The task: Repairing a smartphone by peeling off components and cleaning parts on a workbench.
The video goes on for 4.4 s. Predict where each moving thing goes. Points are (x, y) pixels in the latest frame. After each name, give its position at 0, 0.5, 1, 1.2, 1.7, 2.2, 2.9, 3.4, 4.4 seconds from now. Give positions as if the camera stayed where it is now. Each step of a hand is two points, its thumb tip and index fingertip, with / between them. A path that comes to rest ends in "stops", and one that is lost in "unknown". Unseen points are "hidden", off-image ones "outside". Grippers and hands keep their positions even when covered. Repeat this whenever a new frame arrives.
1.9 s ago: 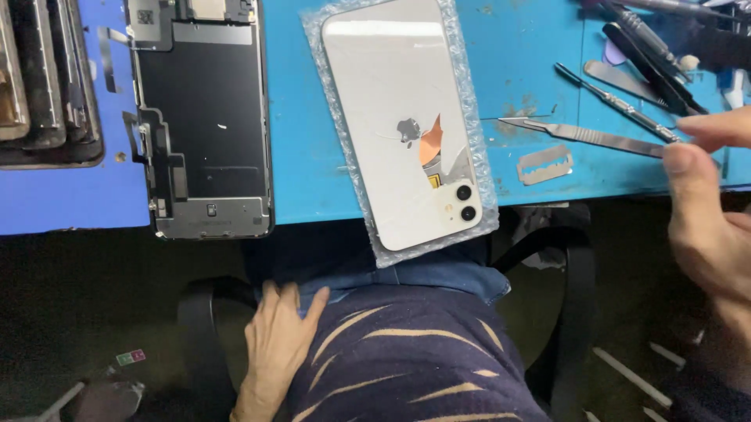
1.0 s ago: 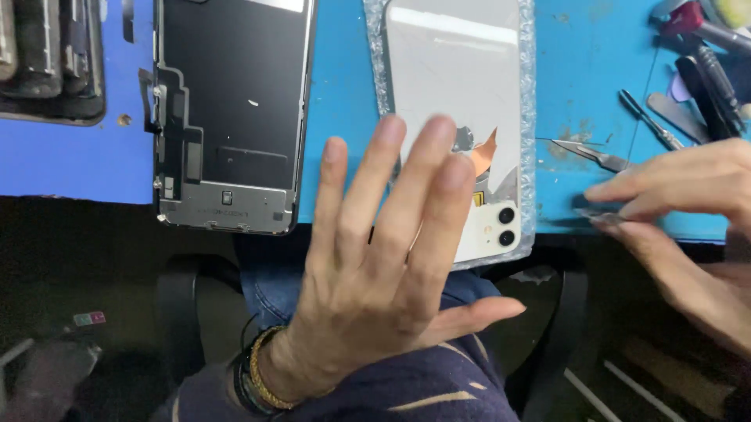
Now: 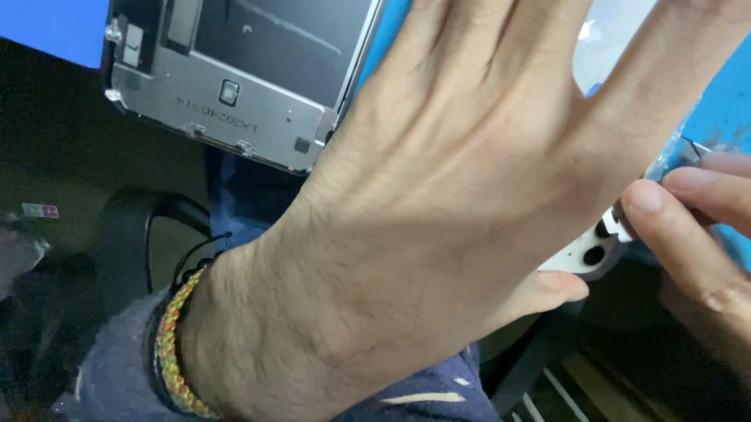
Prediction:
double-edge razor blade: hidden hidden (661, 225) (667, 230) (658, 236) (644, 231) (629, 227) (626, 234) (640, 234)
left hand: (448, 112)/outside (410, 106)/(390, 2) (399, 101)/outside (398, 102)/(388, 3) (561, 219)/outside (562, 202)/outside (562, 218)/outside (574, 233)/(728, 11) (581, 249)/(725, 2)

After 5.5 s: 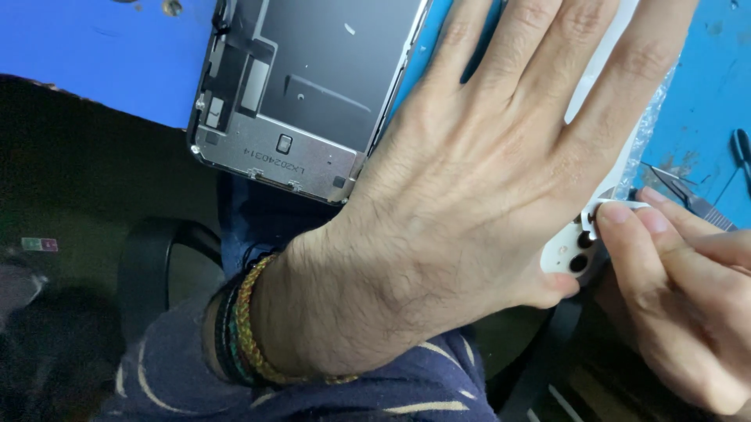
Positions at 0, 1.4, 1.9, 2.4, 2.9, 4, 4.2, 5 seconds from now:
double-edge razor blade: (610, 213) (623, 200) (622, 207) (621, 205) (620, 207) (629, 206) stops
left hand: (570, 209)/outside (577, 225)/outside (578, 212)/outside (571, 222)/(683, 1) (567, 228)/outside (576, 246)/outside (575, 237)/(676, 5) (570, 252)/outside
right hand: (608, 240)/(609, 214) (646, 237)/(616, 220) (649, 229)/(627, 222) (679, 205)/(650, 240) (639, 232)/(626, 212) (638, 230)/(616, 209) (632, 229)/(616, 206) (642, 238)/(623, 223)

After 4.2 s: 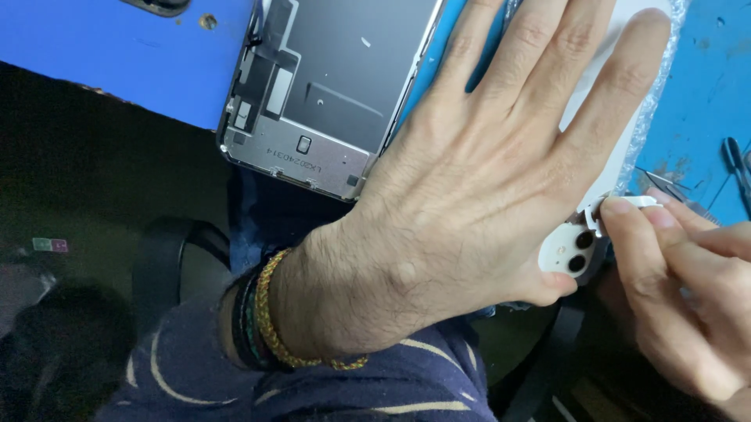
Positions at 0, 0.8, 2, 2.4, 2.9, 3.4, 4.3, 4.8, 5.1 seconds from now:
double-edge razor blade: (620, 207) (623, 209) (621, 213) (618, 202) (615, 210) (610, 214) (634, 217) stops
left hand: (569, 236)/(651, 23) (564, 250)/(659, 19) (563, 236)/(658, 17) (568, 252)/(656, 20) (563, 242)/(657, 24) (564, 241)/(653, 30) (571, 258)/(670, 42) (571, 275)/(667, 39) (567, 271)/(657, 44)
right hand: (623, 230)/(606, 206) (634, 239)/(614, 223) (614, 252)/(607, 233) (641, 246)/(614, 208) (624, 246)/(613, 204) (632, 248)/(628, 214) (656, 235)/(628, 231) (657, 240)/(623, 226) (653, 237)/(617, 222)

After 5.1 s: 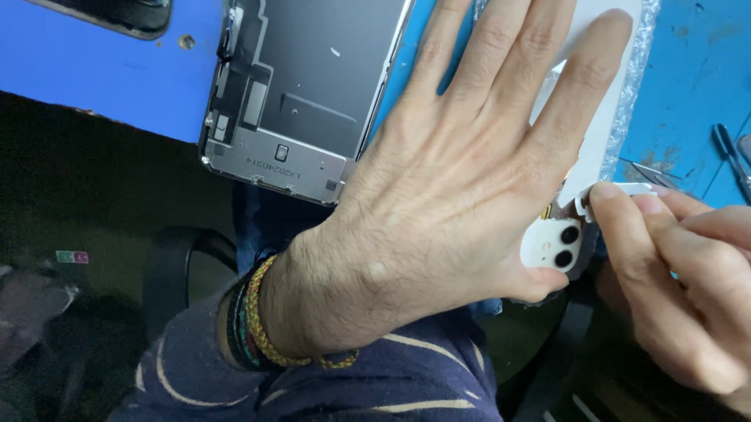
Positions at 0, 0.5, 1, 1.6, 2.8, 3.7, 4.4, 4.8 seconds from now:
white iPhone with cracked back: (584, 148) (584, 148) (584, 148) (584, 148) (583, 159) (580, 221) (555, 240) (558, 239)
bubble wrap sheet: (618, 129) (618, 129) (618, 129) (618, 129) (651, 177) (603, 165) (603, 213) (602, 204)
double-edge razor blade: (613, 195) (616, 195) (680, 221) outside outside hidden hidden hidden
thin black plastic sheet: hidden hidden hidden outside hidden (739, 306) (691, 284) (648, 274)
small white cotton wad: hidden hidden hidden hidden (725, 319) (645, 216) stops
left hand: (555, 253)/(611, 20) (552, 248)/(615, 18) (586, 261)/outside (654, 332)/outside (538, 310)/(568, 295) (592, 365)/(724, 283) (548, 290)/(641, 169) (593, 241)/(654, 145)
right hand: (639, 213)/(601, 200) (646, 213)/(611, 199) (712, 253)/(704, 226) outside (743, 317)/(721, 310) (680, 274)/(684, 240) (678, 277)/(684, 272) (652, 276)/(665, 283)

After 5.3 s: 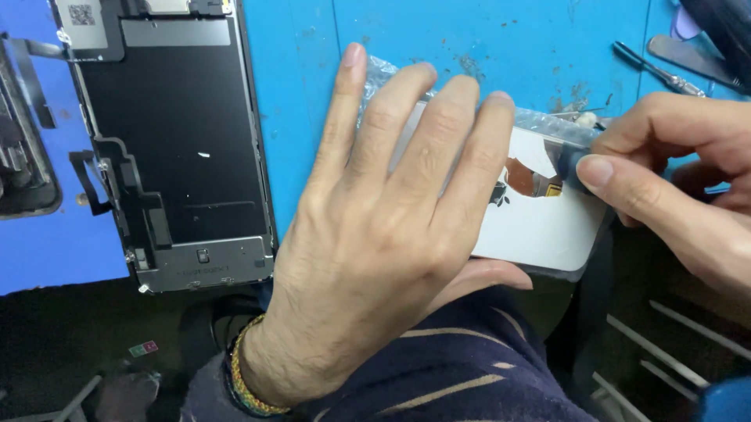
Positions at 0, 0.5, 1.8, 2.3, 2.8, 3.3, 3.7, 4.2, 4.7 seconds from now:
white iPhone with cracked back: (505, 191) (487, 183) (475, 174) (474, 174) (477, 176) (480, 178) (481, 179) (480, 182) (487, 185)
bubble wrap sheet: (530, 123) (515, 114) (505, 113) (505, 112) (505, 114) (511, 117) (509, 117) (510, 120) (515, 124)
thin black plastic sheet: (581, 168) (574, 167) (587, 170) (628, 202) (623, 198) (622, 191) (628, 202) (627, 203) (618, 193)
left hand: (518, 285)/(496, 99) (511, 267)/(478, 93) (511, 269)/(467, 96) (505, 267)/(466, 96) (506, 269)/(469, 105) (511, 275)/(473, 105) (510, 274)/(474, 112) (510, 271)/(475, 118) (518, 279)/(475, 117)
right hand: (583, 170)/(595, 182) (578, 170)/(583, 177) (587, 175)/(606, 153) (587, 175)/(611, 160) (571, 163)/(596, 153) (579, 162)/(590, 138) (573, 159)/(584, 138) (569, 162)/(577, 141) (558, 154)/(575, 139)

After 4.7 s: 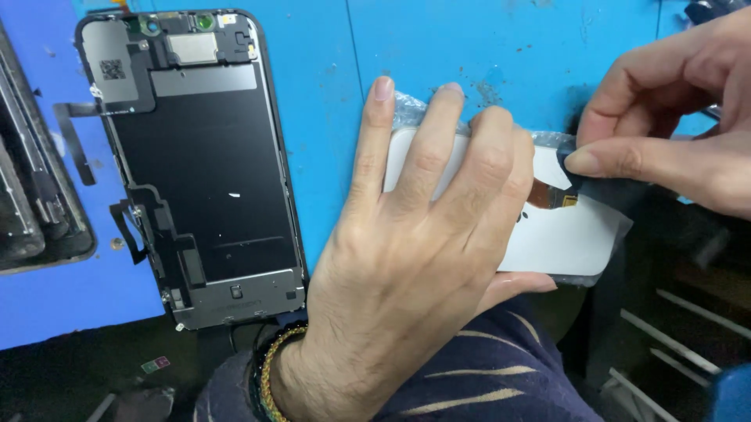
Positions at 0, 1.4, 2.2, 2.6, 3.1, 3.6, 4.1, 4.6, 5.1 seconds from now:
white iPhone with cracked back: (516, 203) (514, 193) (515, 199) (521, 203) (526, 210) (526, 218) (524, 220) stops
bubble wrap sheet: (547, 140) (545, 128) (546, 132) (554, 137) (567, 146) (562, 153) (558, 154) (547, 154) (549, 152)
thin black plastic sheet: (643, 202) (647, 192) (652, 175) (659, 176) (700, 103) (656, 96) stops
white glass shard: hidden hidden hidden hidden (560, 173) (560, 173) (560, 173) (563, 167) (572, 149)
left hand: (544, 295)/(506, 133) (542, 281)/(512, 131) (543, 286)/(517, 130) (548, 284)/(523, 130) (553, 302)/(525, 135) (552, 310)/(520, 133) (564, 318)/(523, 138) (561, 306)/(514, 138) (556, 308)/(519, 141)
right hand: (580, 159)/(597, 143) (582, 149)/(591, 133) (572, 130)/(582, 116) (580, 142)/(595, 118) (664, 87)/(656, 72) (605, 197)/(609, 135) (600, 205)/(584, 158) (594, 181)/(568, 168) (607, 160)/(599, 130)

